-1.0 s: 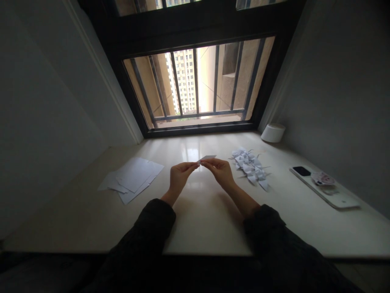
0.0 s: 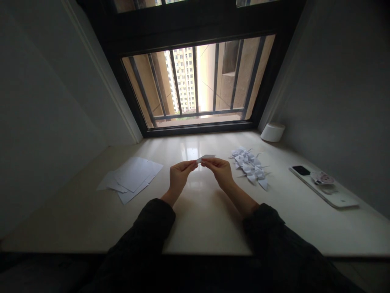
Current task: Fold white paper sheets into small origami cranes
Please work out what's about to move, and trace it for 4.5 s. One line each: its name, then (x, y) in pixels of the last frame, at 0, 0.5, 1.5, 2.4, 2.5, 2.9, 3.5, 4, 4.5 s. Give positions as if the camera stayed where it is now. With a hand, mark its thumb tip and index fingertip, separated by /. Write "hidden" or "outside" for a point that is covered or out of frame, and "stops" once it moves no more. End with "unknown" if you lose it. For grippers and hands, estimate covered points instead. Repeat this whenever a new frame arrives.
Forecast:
left hand: (197, 165)/(195, 161) (197, 165)/(195, 161) (199, 166)/(197, 160) (193, 161)/(196, 160) (198, 165)/(199, 166) (198, 165)/(199, 168) (201, 168)/(202, 169) (202, 169)/(204, 176) (202, 170)/(203, 173)
right hand: (203, 163)/(203, 159) (203, 162)/(204, 159) (203, 163)/(204, 160) (204, 161)/(205, 159) (202, 164)/(206, 162) (203, 162)/(212, 164) (203, 163)/(203, 165) (207, 158)/(204, 161) (203, 162)/(203, 157)

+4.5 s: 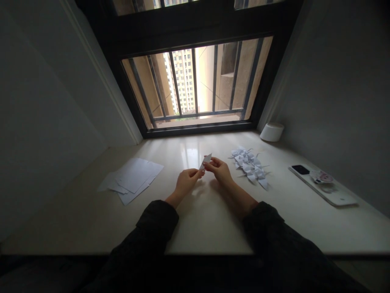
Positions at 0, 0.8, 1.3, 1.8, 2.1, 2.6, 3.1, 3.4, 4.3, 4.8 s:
white origami paper crane: (206, 160) (197, 164) (197, 164) (196, 163) (196, 163) (195, 162) (197, 163) (196, 162) (196, 160) (202, 160)
left hand: (203, 170)/(204, 173) (200, 169)/(200, 165) (201, 169)/(201, 165) (201, 169)/(200, 165) (200, 169)/(200, 165) (200, 168)/(199, 165) (201, 169)/(201, 167) (199, 167)/(199, 165) (199, 167)/(198, 165) (201, 169)/(200, 162)
right hand: (204, 163)/(204, 158) (202, 165)/(200, 164) (203, 166)/(199, 164) (203, 166)/(200, 166) (203, 167)/(200, 166) (202, 167)/(200, 167) (201, 165)/(200, 168) (201, 166)/(200, 166) (200, 165)/(199, 166) (201, 164)/(201, 169)

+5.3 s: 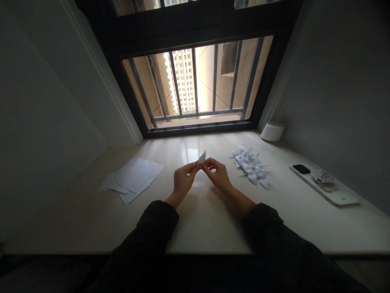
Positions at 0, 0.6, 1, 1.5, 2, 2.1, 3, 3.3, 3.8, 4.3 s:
white origami paper crane: (202, 159) (203, 161) (206, 160) (206, 161) (204, 163) (204, 163) (198, 166) stops
right hand: (202, 165)/(203, 168) (200, 165)/(202, 169) (202, 164)/(200, 164) (202, 165)/(201, 163) (201, 166)/(202, 167) (201, 166)/(201, 168) (200, 166)/(201, 167) (199, 167)/(201, 169) (196, 170)/(197, 172) (196, 170)/(197, 173)

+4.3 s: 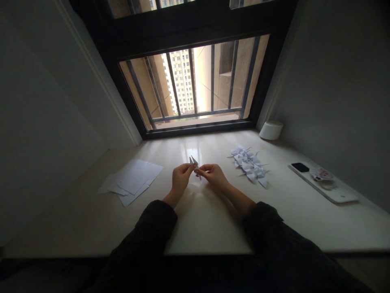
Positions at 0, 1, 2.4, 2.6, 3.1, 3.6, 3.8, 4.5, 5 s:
left hand: (196, 165)/(197, 167) (192, 162)/(193, 164) (188, 160)/(189, 162) (190, 161)/(190, 163) (193, 163)/(193, 164) (198, 166)/(198, 170) (198, 166)/(198, 169) (199, 168)/(199, 170) (197, 165)/(198, 167)
right hand: (195, 171)/(196, 174) (194, 173)/(194, 177) (196, 175)/(192, 163) (195, 176)/(191, 167) (195, 176)/(193, 169) (198, 175)/(195, 173) stops

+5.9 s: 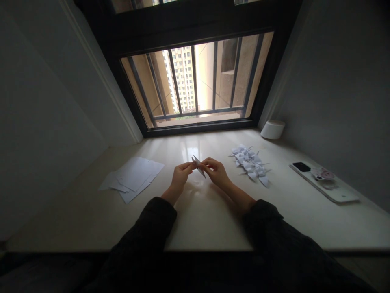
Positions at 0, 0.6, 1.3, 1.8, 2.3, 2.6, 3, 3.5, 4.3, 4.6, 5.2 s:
right hand: (199, 166)/(199, 169) (200, 164)/(200, 160) (198, 165)/(198, 163) (197, 168)/(197, 169) (197, 166)/(197, 167) (202, 164)/(200, 162) (200, 169)/(193, 164) (197, 171)/(195, 169) (200, 164)/(200, 162) stops

